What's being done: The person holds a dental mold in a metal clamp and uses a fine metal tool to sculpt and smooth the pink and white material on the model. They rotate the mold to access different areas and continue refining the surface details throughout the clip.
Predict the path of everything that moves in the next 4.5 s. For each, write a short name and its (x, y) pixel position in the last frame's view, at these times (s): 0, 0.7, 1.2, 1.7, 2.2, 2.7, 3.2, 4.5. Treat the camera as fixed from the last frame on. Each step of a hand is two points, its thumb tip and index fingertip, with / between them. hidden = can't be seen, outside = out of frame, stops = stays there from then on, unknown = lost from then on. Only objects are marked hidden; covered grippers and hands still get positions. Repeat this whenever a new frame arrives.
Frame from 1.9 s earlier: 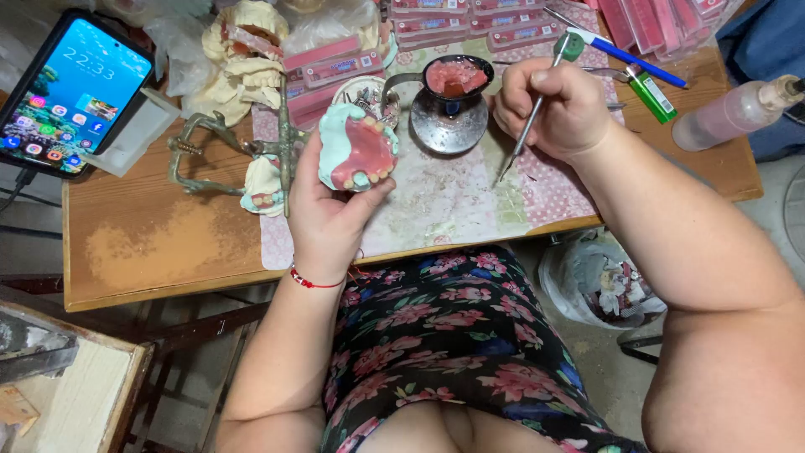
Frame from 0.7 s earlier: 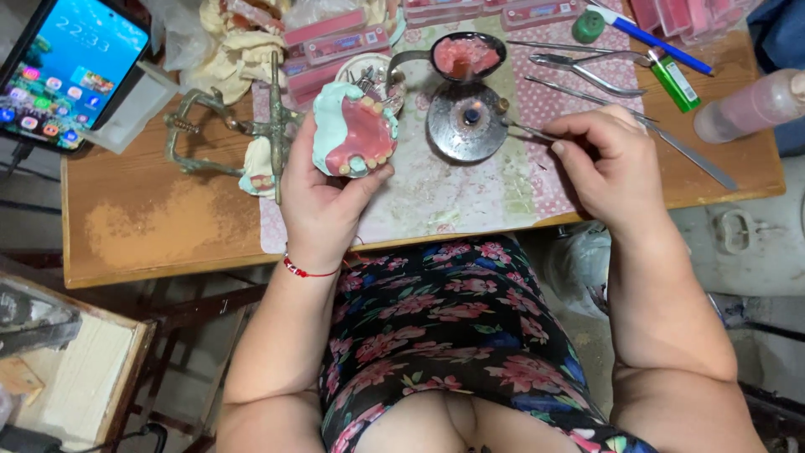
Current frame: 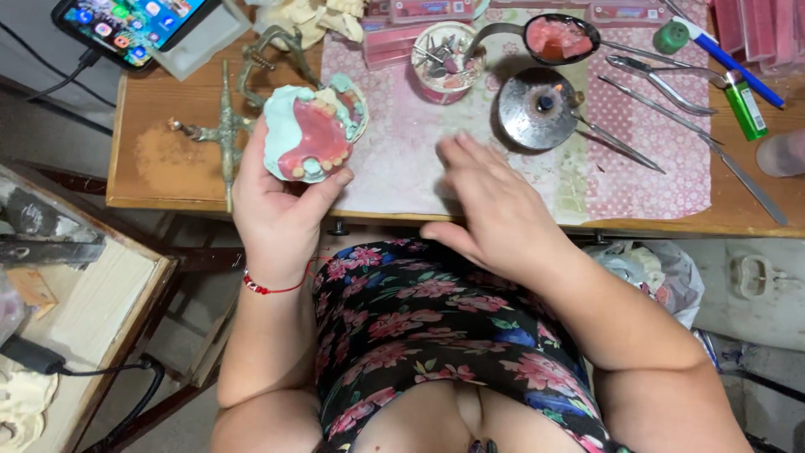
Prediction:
upper dental model with pink wax on a metal clamp arm: (302, 133) (289, 151) (398, 188) (434, 193) (458, 205) (447, 179) (443, 144) (472, 146)
slim metal wax sculpting tool: (619, 145) (619, 145) (619, 145) (619, 145) (619, 145) (619, 145) hidden (665, 89)
left hand: (350, 169)/(283, 107) (334, 196)/(275, 118) (420, 231)/(402, 138) (432, 225)/(435, 142) (428, 251)/(425, 143) (414, 197)/(426, 147) (412, 155)/(411, 106) (449, 117)/(459, 104)
right hand: (424, 236)/(447, 174) (368, 232)/(359, 231) (423, 239)/(426, 135) (442, 243)/(466, 155) (464, 251)/(497, 165) (533, 180)/(558, 147) (631, 154)/(646, 126) (678, 83)/(667, 80)

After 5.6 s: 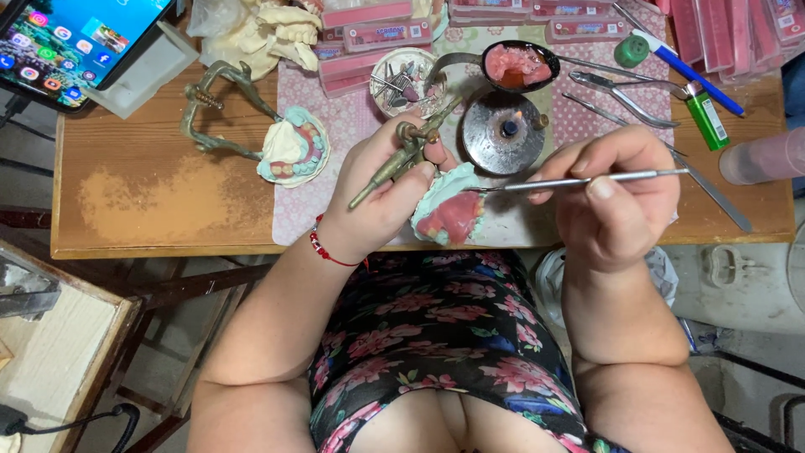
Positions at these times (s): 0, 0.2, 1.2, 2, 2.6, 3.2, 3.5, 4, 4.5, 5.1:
upper dental model with pink wax on a metal clamp arm: (441, 199) (443, 200) (442, 199) (448, 175) (448, 173) (451, 161) (445, 155) (433, 173) (414, 154) (417, 162)
slim metal wax sculpting tool: (579, 181) (566, 201) (591, 187) (622, 105) (561, 203) (648, 98) (614, 94) (616, 90) (572, 156) (532, 217)
left hand: (425, 167)/(438, 153) (427, 168)/(435, 148) (428, 165)/(438, 151) (422, 161)/(410, 149) (420, 162)/(408, 150) (422, 151)/(412, 139) (414, 146)/(404, 127) (406, 163)/(399, 147) (391, 173)/(368, 167) (396, 192)/(378, 200)
right hand: (591, 179)/(584, 169) (570, 204)/(565, 196) (600, 186)/(595, 179) (643, 97)/(623, 93) (564, 202)/(546, 191) (667, 92)/(651, 85) (633, 86)/(619, 83) (642, 83)/(625, 80) (592, 152)/(575, 147) (537, 221)/(521, 206)

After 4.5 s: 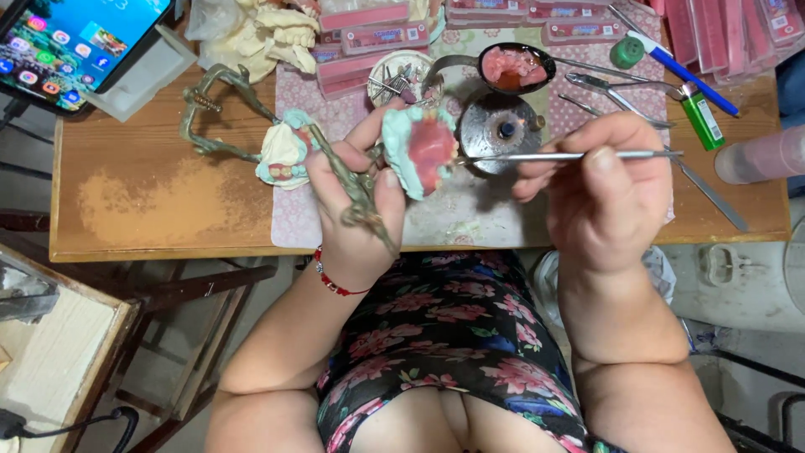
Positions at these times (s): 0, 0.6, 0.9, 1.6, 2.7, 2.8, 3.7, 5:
upper dental model with pink wax on a metal clamp arm: (411, 155) (415, 162) (411, 158) (404, 146) (406, 154) (405, 150) (424, 144) (409, 137)
slim metal wax sculpting tool: (569, 156) (530, 216) (521, 250) (540, 237) (609, 112) (608, 113) (537, 185) (505, 232)
left hand: (389, 173)/(366, 167) (394, 192)/(376, 201) (393, 196)/(371, 202) (387, 180)/(358, 190) (386, 167)/(367, 153) (390, 183)/(371, 153) (409, 179)/(383, 172) (403, 177)/(371, 163)
right hand: (588, 152)/(571, 147) (534, 221)/(519, 206) (521, 255)/(509, 243) (546, 250)/(526, 234) (622, 109)/(607, 101) (623, 108)/(606, 102) (556, 187)/(539, 176) (507, 242)/(491, 228)

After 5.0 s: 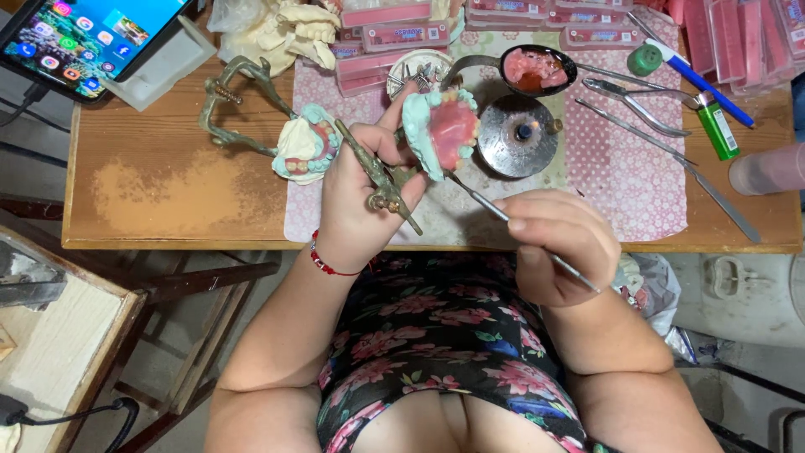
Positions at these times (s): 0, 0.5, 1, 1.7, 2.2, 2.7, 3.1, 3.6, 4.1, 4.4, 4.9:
upper dental model with pink wax on a metal clamp arm: (433, 136) (436, 143) (447, 150) (446, 150) (446, 148) (443, 149) (444, 154) (447, 165) (443, 169) stops
slim metal wax sculpting tool: (526, 234) (544, 197) (536, 183) (628, 126) (558, 218) (539, 235) (573, 233) (626, 117) (567, 208) (561, 215) (562, 221)
left hand: (424, 176)/(394, 161) (438, 179)/(396, 160) (439, 195)/(410, 160) (436, 193)/(404, 149) (438, 195)/(404, 148) (436, 191)/(403, 147) (429, 185)/(403, 145) (429, 188)/(404, 156) (427, 186)/(405, 157) (424, 184)/(405, 155) (421, 184)/(403, 157)
right hand: (529, 244)/(511, 229) (554, 207)/(535, 187) (546, 199)/(531, 177) (647, 121)/(629, 117) (569, 227)/(550, 213) (543, 247)/(531, 227) (583, 237)/(559, 229) (649, 106)/(628, 106) (586, 217)/(567, 201) (577, 226)/(562, 211) (570, 230)/(557, 217)

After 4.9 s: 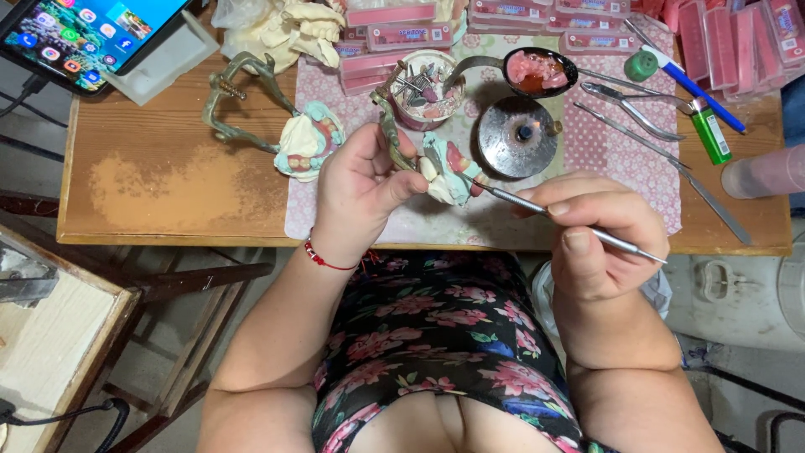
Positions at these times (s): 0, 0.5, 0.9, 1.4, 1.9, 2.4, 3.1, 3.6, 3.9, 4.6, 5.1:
upper dental model with pink wax on a metal clamp arm: (443, 169) (448, 175) (449, 177) (449, 179) (448, 168) (446, 180) (477, 206) (470, 227) (471, 205) (470, 173) (460, 167)
slim metal wax sculpting tool: (563, 218) (587, 195) (610, 189) (607, 193) (717, 115) (631, 153) (574, 171) (541, 179) (642, 142) (625, 123) (634, 165)
left hand: (423, 181)/(405, 154) (428, 185)/(413, 158) (426, 186)/(414, 159) (427, 186)/(414, 160) (416, 174)/(411, 145) (409, 199)/(409, 169) (433, 236)/(372, 183) (418, 268)/(423, 220) (428, 248)/(433, 229) (438, 208)/(444, 204) (427, 198)/(435, 198)
right hand: (572, 227)/(559, 215) (598, 202)/(586, 187) (600, 190)/(586, 180) (594, 193)/(583, 191) (763, 123)/(724, 100) (647, 182)/(622, 144) (499, 247)/(566, 216) (499, 258)/(545, 214) (615, 167)/(626, 149) (628, 117)/(610, 108) (644, 164)/(626, 153)

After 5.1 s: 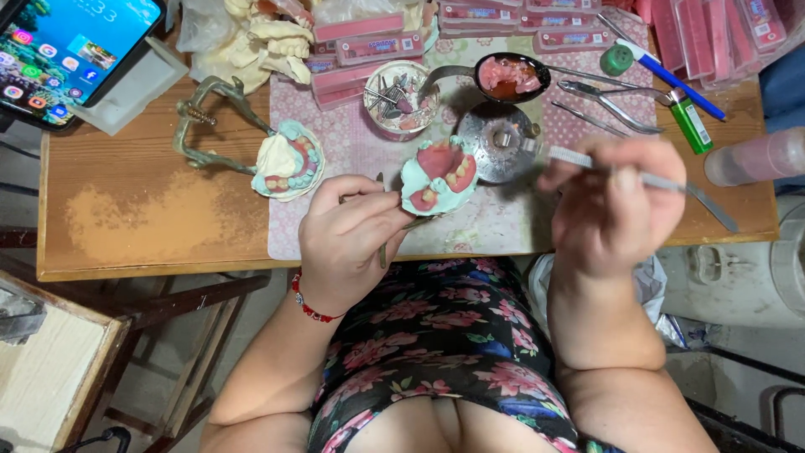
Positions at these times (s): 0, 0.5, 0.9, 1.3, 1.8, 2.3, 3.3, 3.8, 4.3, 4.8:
upper dental model with pink wax on a metal clamp arm: (436, 180) (433, 174) (432, 174) (435, 176) (438, 178) (430, 180) (430, 187) (429, 190) stops
slim metal wax sculpting tool: (610, 170) (532, 247) (530, 254) (544, 249) (591, 223) (602, 115) (566, 214) (570, 202) (560, 197) (574, 198)
left hand: (405, 214)/(414, 213) (405, 214)/(413, 210) (407, 215)/(410, 211) (412, 221)/(412, 212) (410, 217)/(414, 211) (407, 217)/(404, 209) (406, 220)/(403, 210) (405, 225)/(401, 214) (408, 228)/(398, 219) (406, 229)/(396, 220)
right hand: (619, 168)/(602, 158) (532, 256)/(527, 241) (526, 259)/(520, 246) (538, 246)/(527, 238) (587, 223)/(586, 216) (610, 106)/(598, 102) (569, 221)/(561, 211) (577, 211)/(567, 199) (576, 209)/(567, 195) (588, 208)/(580, 194)

